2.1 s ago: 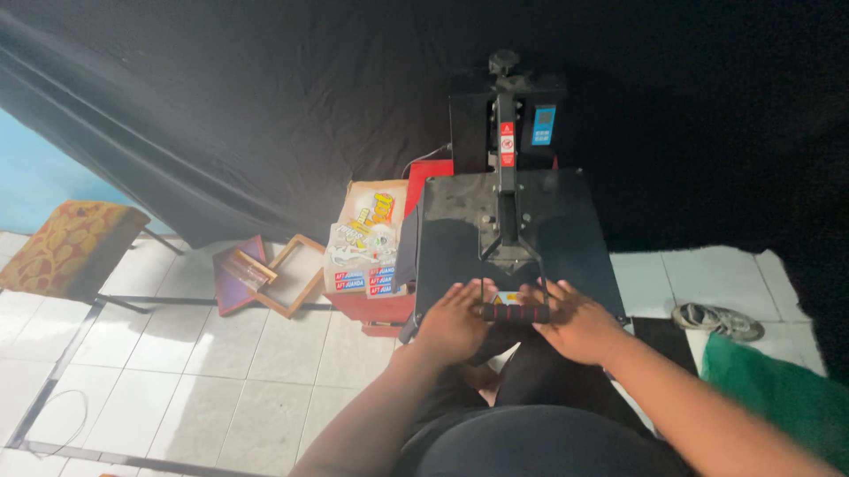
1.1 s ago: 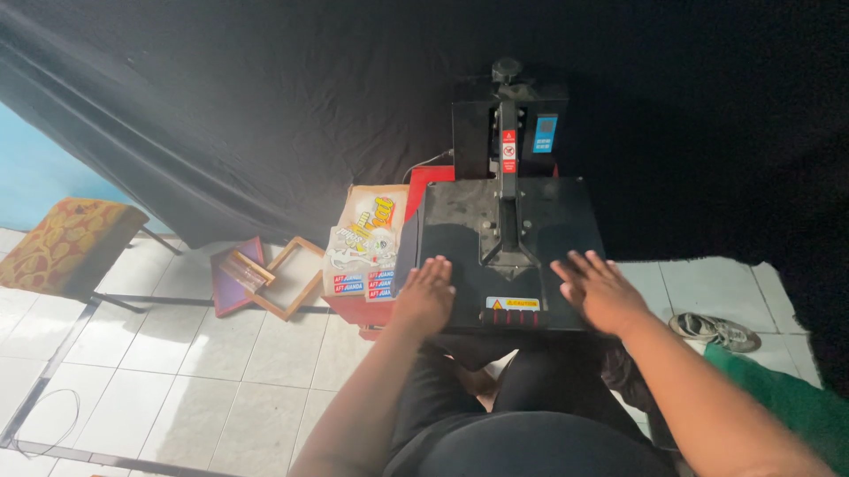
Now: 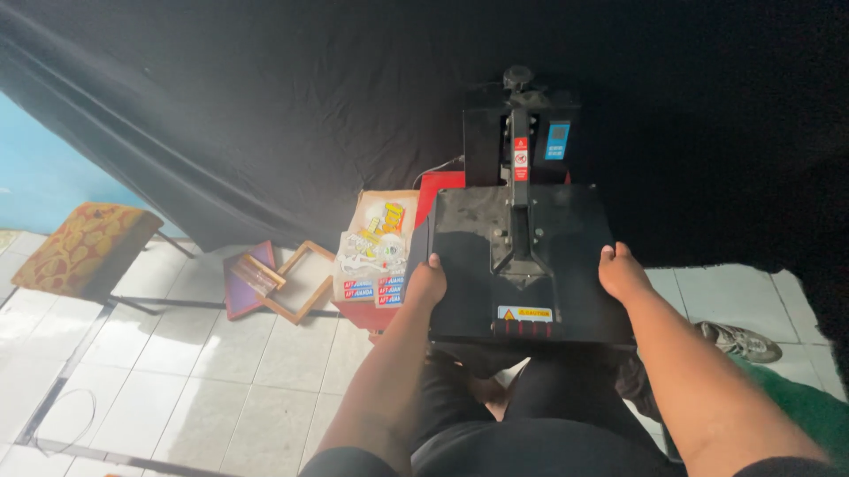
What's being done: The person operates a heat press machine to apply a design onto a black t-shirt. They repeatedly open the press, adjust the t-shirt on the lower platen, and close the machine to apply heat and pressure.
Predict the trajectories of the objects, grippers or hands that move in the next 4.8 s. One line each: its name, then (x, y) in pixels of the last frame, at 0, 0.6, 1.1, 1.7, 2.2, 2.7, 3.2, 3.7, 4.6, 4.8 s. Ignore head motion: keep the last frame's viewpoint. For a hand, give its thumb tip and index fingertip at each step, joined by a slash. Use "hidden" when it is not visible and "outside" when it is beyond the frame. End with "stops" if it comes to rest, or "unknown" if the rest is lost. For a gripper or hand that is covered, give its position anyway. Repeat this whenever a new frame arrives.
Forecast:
black heat press upper platen with lever handle: (524, 260) (524, 260) (524, 260) (524, 260) (524, 253) (528, 255) (526, 252) (526, 253) (535, 208) (536, 200)
left hand: (431, 254)/(431, 271) (423, 307)/(428, 318) (503, 352)/(487, 310) (479, 304)/(466, 278) (477, 299)/(466, 275) (478, 299)/(468, 275) (434, 315)/(440, 296) (433, 318)/(440, 299) (408, 214)/(422, 212) (412, 204)/(425, 200)
right hand: (608, 248)/(620, 248) (622, 301)/(629, 296) (547, 350)/(550, 321) (554, 345)/(551, 321) (560, 315)/(564, 301) (628, 313)/(620, 302) (643, 319)/(634, 321) (642, 318)/(634, 321) (687, 202)/(662, 209) (699, 197)/(679, 199)

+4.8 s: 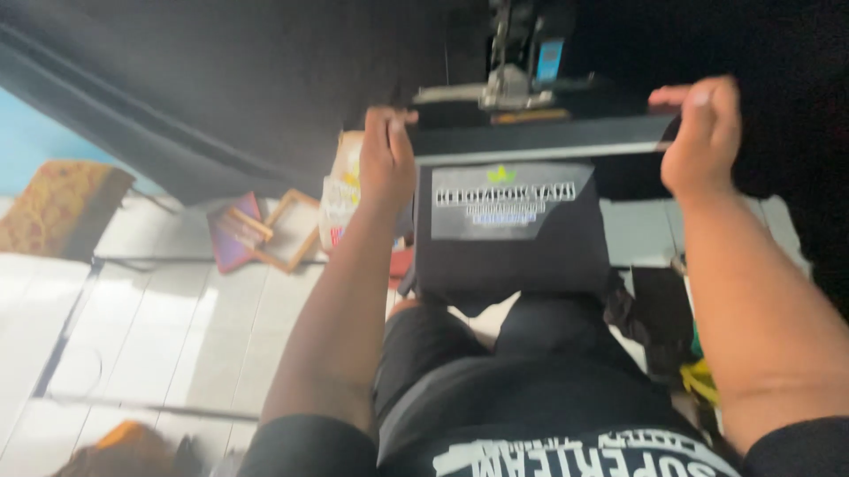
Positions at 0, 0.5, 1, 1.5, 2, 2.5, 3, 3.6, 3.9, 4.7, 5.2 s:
left hand: (393, 123)/(407, 120) (463, 252)/(454, 228) (454, 264)/(453, 240) (449, 267)/(447, 242) (448, 266)/(443, 240) (448, 265)/(434, 238) (447, 265)/(434, 238) (405, 242)/(379, 264) (400, 257)/(381, 267) (420, 277)/(411, 258) (383, 274)/(381, 262)
right hand: (703, 97)/(681, 103) (552, 256)/(543, 226) (547, 259)/(533, 238) (545, 261)/(534, 236) (545, 262)/(533, 237) (544, 261)/(532, 237) (577, 259)/(579, 228) (614, 243)/(618, 247) (623, 275)/(636, 274) (598, 287)/(616, 266) (644, 298)/(644, 289)

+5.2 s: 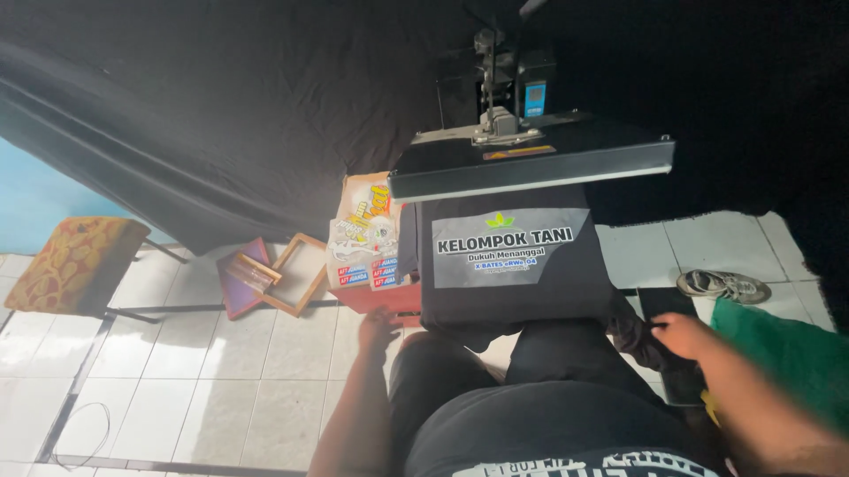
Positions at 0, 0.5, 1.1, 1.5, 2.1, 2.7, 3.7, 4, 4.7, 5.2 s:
black heat press upper platen with lever handle: (519, 148) (516, 152) (520, 150) (517, 179) (516, 233) stops
left hand: (392, 316)/(389, 304) (377, 156)/(376, 188) (438, 141)/(429, 150) (457, 178)/(443, 173) (480, 272)/(464, 251) (482, 266)/(464, 246) (483, 275)/(459, 229) (485, 273)/(468, 234) (480, 271)/(452, 225) (485, 269)/(471, 244)
right hand: (653, 329)/(653, 320) (646, 134)/(650, 130) (600, 125)/(613, 130) (559, 164)/(577, 155) (558, 263)/(566, 238) (555, 260)/(564, 225) (557, 267)/(564, 226) (556, 267)/(554, 232) (556, 265)/(560, 223) (554, 264)/(553, 241)

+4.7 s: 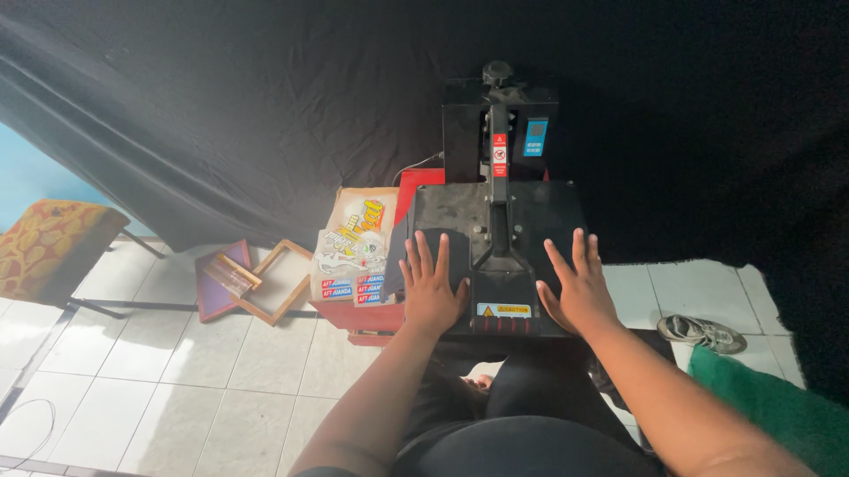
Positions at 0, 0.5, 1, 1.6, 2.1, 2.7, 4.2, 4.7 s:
left hand: (465, 284)/(442, 235) (470, 282)/(458, 257) (468, 281)/(450, 244) (469, 281)/(456, 254) stops
right hand: (541, 284)/(548, 243) (539, 285)/(539, 262) (539, 283)/(541, 252) (536, 284)/(536, 257) (538, 284)/(539, 252) (538, 283)/(538, 259) (532, 276)/(532, 251) (530, 275)/(534, 239)

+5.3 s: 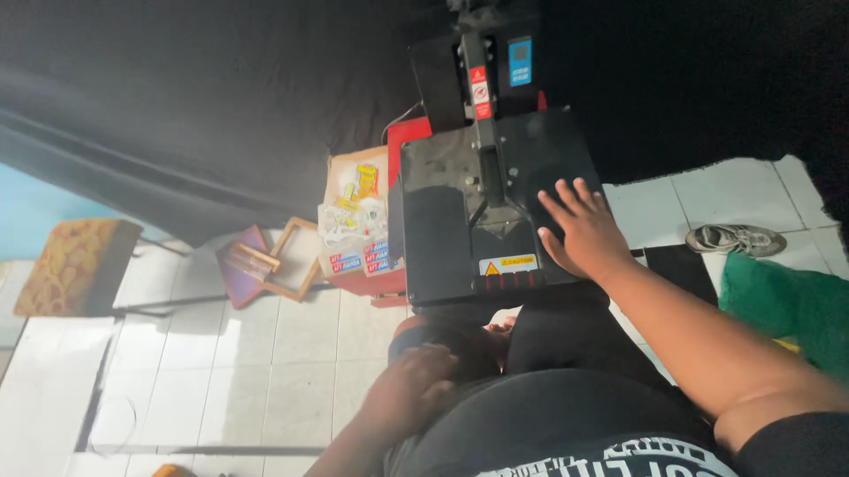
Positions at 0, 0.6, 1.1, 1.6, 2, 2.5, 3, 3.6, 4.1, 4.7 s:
left hand: (448, 396)/(452, 371) (427, 381)/(441, 358) (448, 241)/(447, 215) (478, 240)/(459, 210) (480, 242)/(456, 208) (483, 245)/(464, 212) (481, 244)/(463, 214) (478, 245)/(461, 214) (479, 246)/(461, 217) (476, 226)/(453, 198)
right hand: (542, 231)/(541, 195) (542, 232)/(543, 202) (545, 231)/(543, 197) (548, 232)/(542, 203) (551, 233)/(545, 200) (548, 235)/(548, 194) (555, 257)/(560, 220) (553, 232)/(557, 202) (549, 208)/(546, 182) (548, 208)/(546, 182)

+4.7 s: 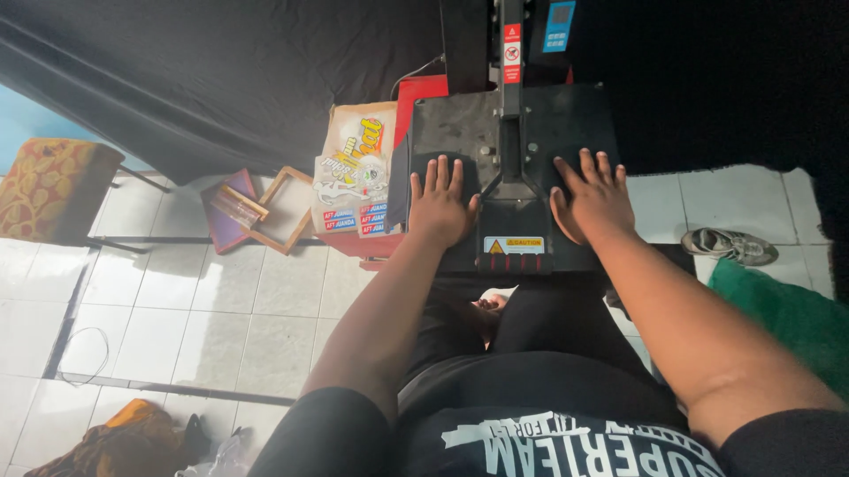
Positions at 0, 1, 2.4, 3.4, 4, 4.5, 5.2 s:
black heat press upper platen with lever handle: (513, 180) (511, 183) (514, 170) (520, 139) (523, 87) (544, 91) (544, 91)
left hand: (478, 197)/(457, 164) (471, 240)/(446, 204) (408, 251)/(415, 238) (378, 189)/(391, 186) (367, 124)/(370, 104) (429, 281)/(421, 284) (462, 279)/(455, 243)
right hand: (555, 188)/(557, 160) (528, 273)/(512, 248) (632, 249)/(630, 246) (694, 156)/(672, 168) (736, 77)/(718, 78) (613, 203)/(623, 196) (540, 197)/(582, 154)

